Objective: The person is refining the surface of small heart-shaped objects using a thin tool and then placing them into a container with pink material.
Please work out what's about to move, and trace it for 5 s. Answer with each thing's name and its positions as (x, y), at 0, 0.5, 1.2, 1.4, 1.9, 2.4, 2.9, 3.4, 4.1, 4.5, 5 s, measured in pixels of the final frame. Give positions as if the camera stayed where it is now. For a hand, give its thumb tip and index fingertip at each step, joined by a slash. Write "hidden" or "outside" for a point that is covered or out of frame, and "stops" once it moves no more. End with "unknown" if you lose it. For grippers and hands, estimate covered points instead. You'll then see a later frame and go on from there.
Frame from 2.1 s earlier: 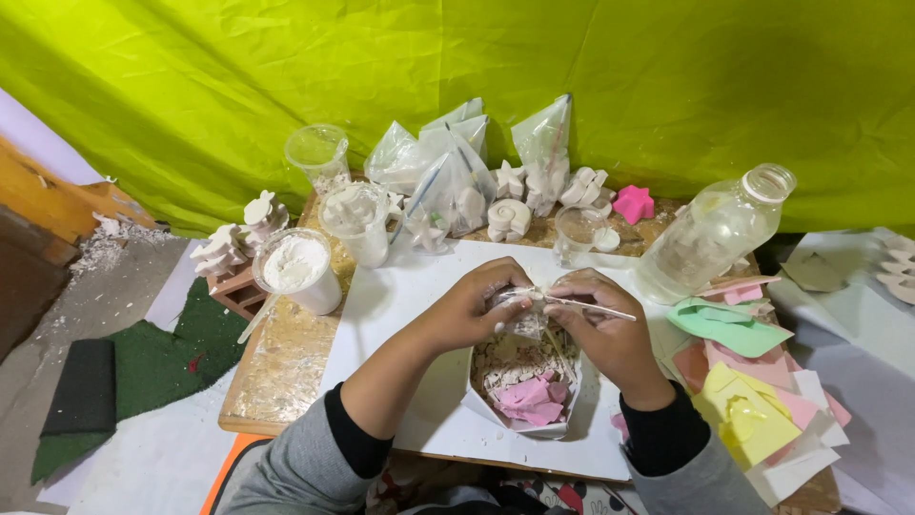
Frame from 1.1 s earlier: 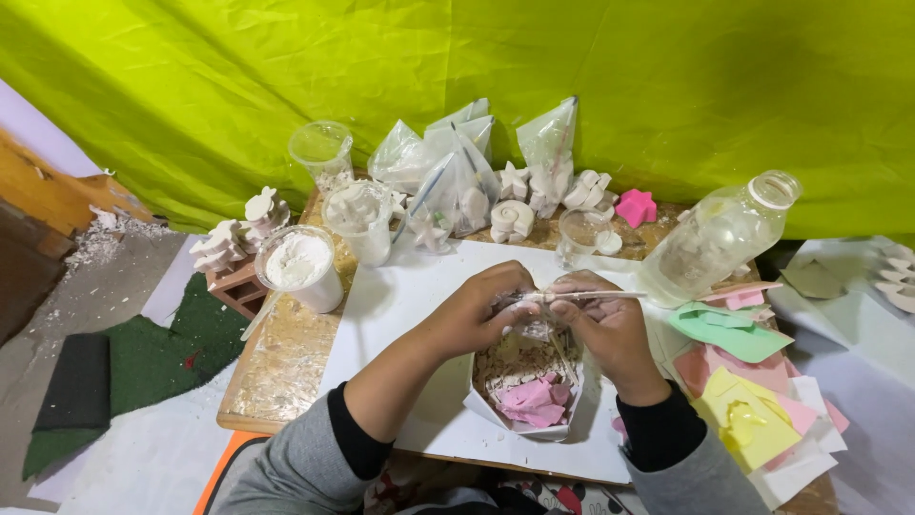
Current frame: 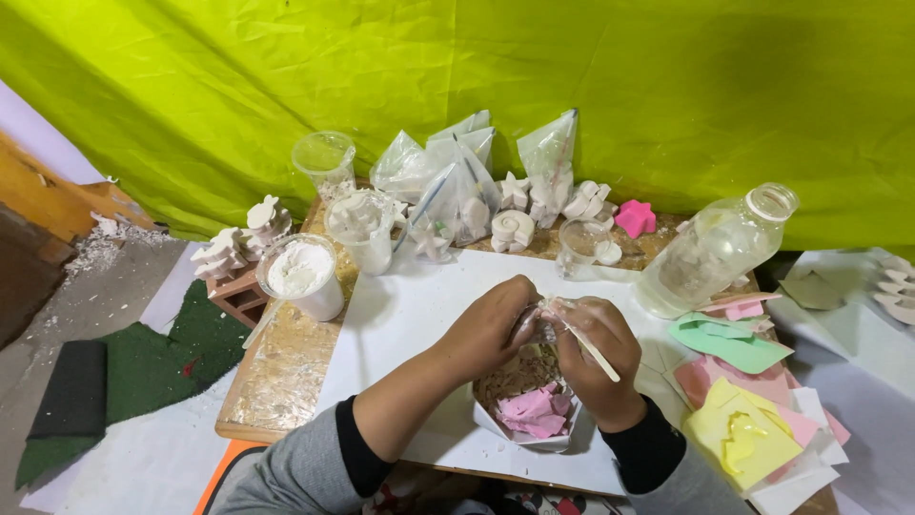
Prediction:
small clear plastic cup: (540, 323) (535, 320) (528, 320) (526, 317) (534, 326) (528, 321) (524, 320) (524, 323) (521, 314) stops
thin white plastic stick tool: (586, 343) (593, 315) (594, 309) (590, 310) (595, 301) (592, 297) (591, 302) (588, 298) (580, 303) (593, 302) (595, 296)
left hand: (535, 314)/(532, 315) (537, 313)/(538, 301) (533, 316)/(534, 299) (530, 317)/(536, 300) (535, 323)/(542, 315) (539, 320)/(537, 304) (538, 322)/(537, 303) (530, 318)/(536, 312) (538, 319)/(523, 284) (540, 318)/(544, 295) (539, 314)/(535, 298)
right hand: (546, 314)/(554, 313) (557, 306)/(554, 295) (556, 309)/(563, 304) (547, 312)/(558, 306) (558, 312)/(564, 310) (566, 301)/(565, 301) (564, 307)/(562, 310) (570, 304)/(561, 306) (556, 305)/(566, 302) (566, 299)/(573, 291) (561, 305)/(568, 298)

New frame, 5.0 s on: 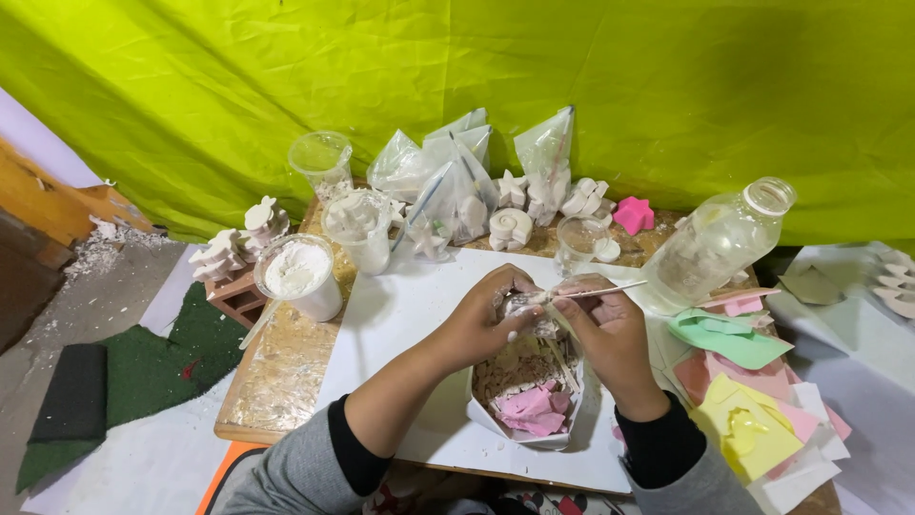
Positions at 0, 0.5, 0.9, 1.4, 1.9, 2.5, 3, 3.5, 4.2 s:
thin white plastic stick tool: (592, 292) (592, 298) (589, 286) (591, 285) (587, 291) (563, 302) (564, 305) (587, 288) (616, 274)
left hand: (536, 311)/(532, 295) (535, 316)/(529, 301) (531, 324)/(540, 311) (538, 317)/(539, 295) (534, 315)/(536, 303) (529, 316)/(531, 318) (530, 311)/(529, 314) (535, 312)/(531, 314) (521, 289)/(529, 283)
right hand: (558, 302)/(565, 295) (552, 304)/(542, 302) (555, 306)/(544, 305) (553, 302)/(553, 288) (550, 307)/(554, 307) (542, 305)/(536, 307) (541, 306)/(537, 305) (559, 302)/(553, 299) (585, 290)/(573, 284)

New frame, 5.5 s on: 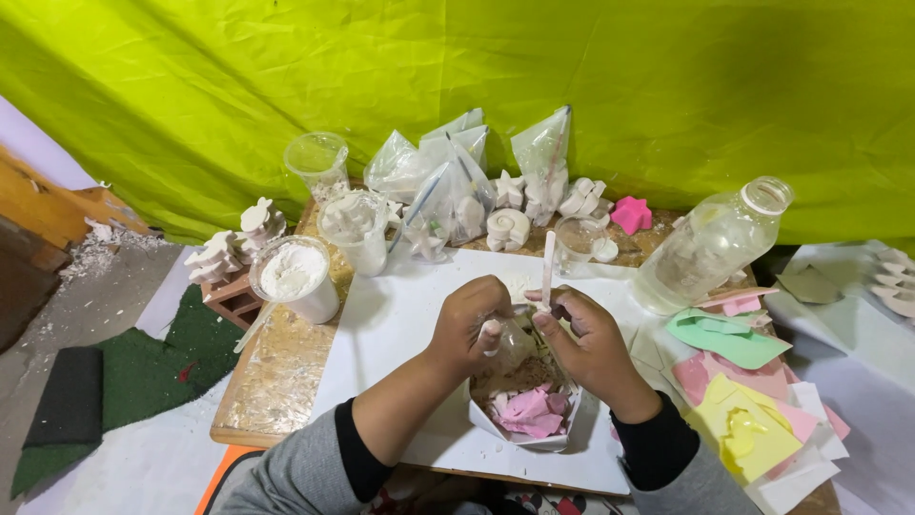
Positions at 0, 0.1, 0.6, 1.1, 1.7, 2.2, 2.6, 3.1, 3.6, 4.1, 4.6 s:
small clear plastic cup: (509, 340) (507, 340) (512, 334) (513, 316) (523, 322) (539, 323) (532, 322) (526, 329) (527, 334) (524, 328) (517, 324)
thin white plastic stick tool: (548, 275) (549, 274) (542, 288) (534, 297) (557, 290) (591, 291) (583, 297) (592, 302) (594, 305) (611, 296) (606, 300)
left hand: (498, 325)/(511, 318) (492, 328)/(501, 329) (512, 357)/(522, 306) (545, 338)/(508, 286) (517, 312)/(519, 266) (534, 309)/(544, 270) (530, 305)/(529, 292) (517, 302)/(515, 311) (533, 317)/(516, 324) (555, 343)/(539, 315) (544, 319)/(544, 322)
right hand: (533, 306)/(528, 311) (534, 307)/(529, 312) (531, 321)/(536, 321) (521, 332)/(521, 320) (543, 317)/(534, 317) (562, 298)/(550, 294) (561, 298)/(551, 289) (563, 301)/(557, 292) (566, 303)/(559, 296) (565, 317)/(567, 301) (566, 316)/(568, 304)

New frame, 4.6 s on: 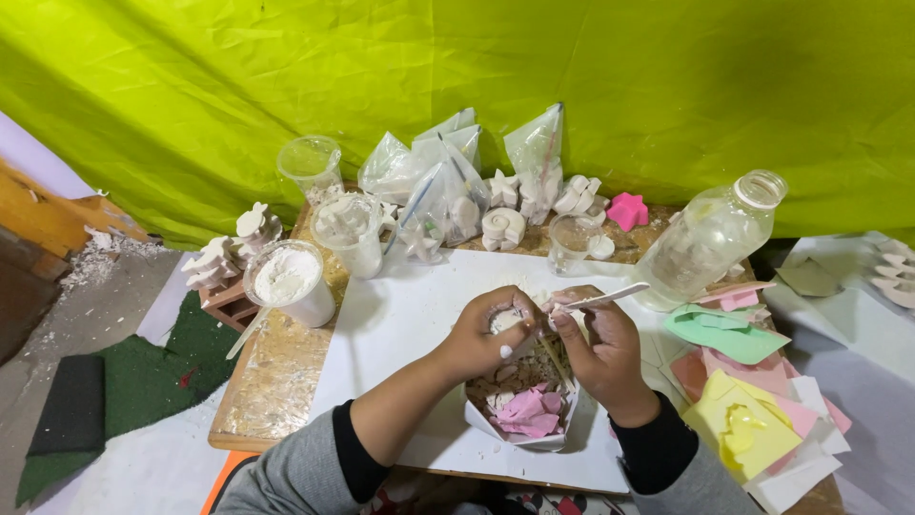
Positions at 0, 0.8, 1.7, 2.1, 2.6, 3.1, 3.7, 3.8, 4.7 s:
small clear plastic cup: (510, 325) (511, 326) (501, 300) (521, 301) (514, 301) (514, 305) (511, 294) (504, 285) (490, 275)
thin white plastic stick tool: (599, 299) (599, 298) (552, 339) (529, 333) (505, 327) (524, 314) (552, 296) (566, 293) (518, 306)
left hand: (537, 319)/(538, 323) (554, 333)/(542, 327) (475, 261)/(507, 283) (489, 271)/(522, 278) (486, 274)/(522, 272) (479, 268)/(515, 273) (501, 283)/(508, 261) (499, 277)/(500, 254) (490, 301)/(486, 254)
right hand: (559, 316)/(561, 304) (560, 315)/(560, 302) (528, 335)/(527, 323) (544, 317)/(536, 327) (524, 333)/(529, 343) (539, 327)/(528, 341) (562, 318)/(541, 323) (569, 316)/(546, 320) (527, 331)/(522, 315)

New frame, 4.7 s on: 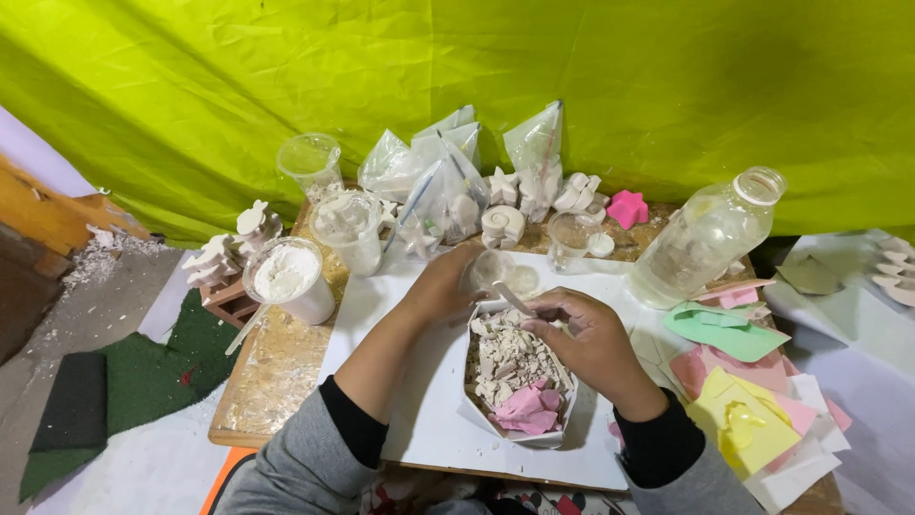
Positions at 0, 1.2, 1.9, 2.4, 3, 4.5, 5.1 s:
thin white plastic stick tool: (516, 302) (489, 296) (498, 301) (490, 288) (503, 290) (494, 280) (498, 277)
left hand: (489, 298)/(485, 251) (524, 311)/(525, 303) (529, 320)/(529, 314) (521, 309)/(523, 299) (518, 294)/(520, 295) stops
right hand: (524, 327)/(520, 311) (530, 316)/(532, 303) (531, 322)/(524, 328) (524, 322)/(526, 316) (523, 314)/(524, 307) (532, 312)/(529, 307) (524, 300)/(528, 291)

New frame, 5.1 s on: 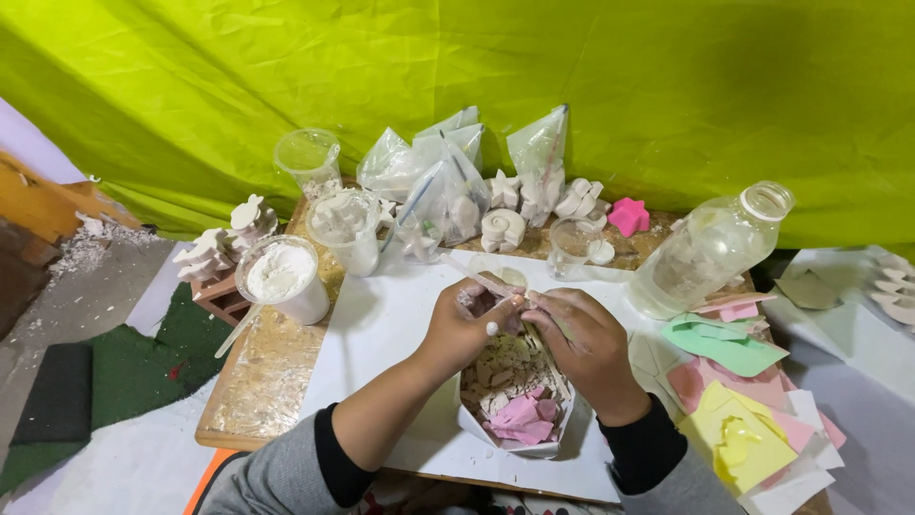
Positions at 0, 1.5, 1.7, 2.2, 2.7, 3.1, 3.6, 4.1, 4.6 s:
right hand: (525, 310)/(529, 300) (532, 324)/(533, 325) (541, 324)/(538, 327) (537, 315)/(533, 304) (540, 318)/(549, 294) (541, 318)/(535, 303) (531, 324)/(532, 334) (527, 332)/(545, 344) (532, 323)/(532, 305)

